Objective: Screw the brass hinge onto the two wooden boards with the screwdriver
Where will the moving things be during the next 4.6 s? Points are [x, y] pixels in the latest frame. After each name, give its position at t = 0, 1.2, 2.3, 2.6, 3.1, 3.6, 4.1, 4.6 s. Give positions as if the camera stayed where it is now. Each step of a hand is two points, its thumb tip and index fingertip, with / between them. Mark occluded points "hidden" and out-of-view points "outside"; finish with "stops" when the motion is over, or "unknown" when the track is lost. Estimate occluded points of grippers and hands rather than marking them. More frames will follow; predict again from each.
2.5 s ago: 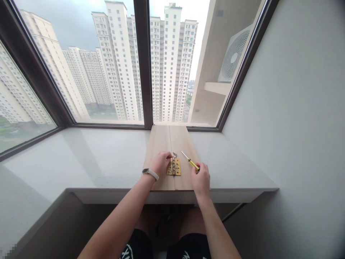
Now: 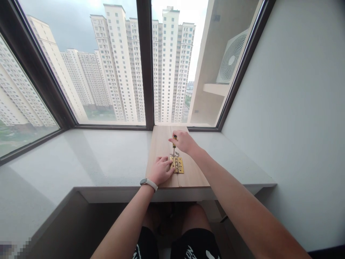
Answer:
right hand: [170, 139]/[173, 140] [174, 142]/[173, 142] [175, 148]/[173, 147] [172, 146]/[173, 145] [173, 149]/[172, 147] stops

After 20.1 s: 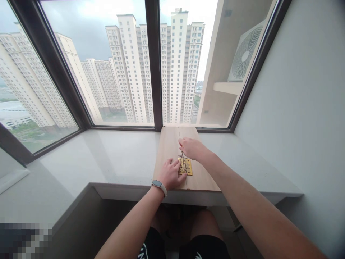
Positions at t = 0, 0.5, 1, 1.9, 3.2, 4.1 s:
left hand: [187, 174]/[184, 164] [187, 174]/[183, 163] [187, 174]/[183, 163] [187, 174]/[183, 163] [187, 175]/[182, 170] [187, 175]/[182, 171]

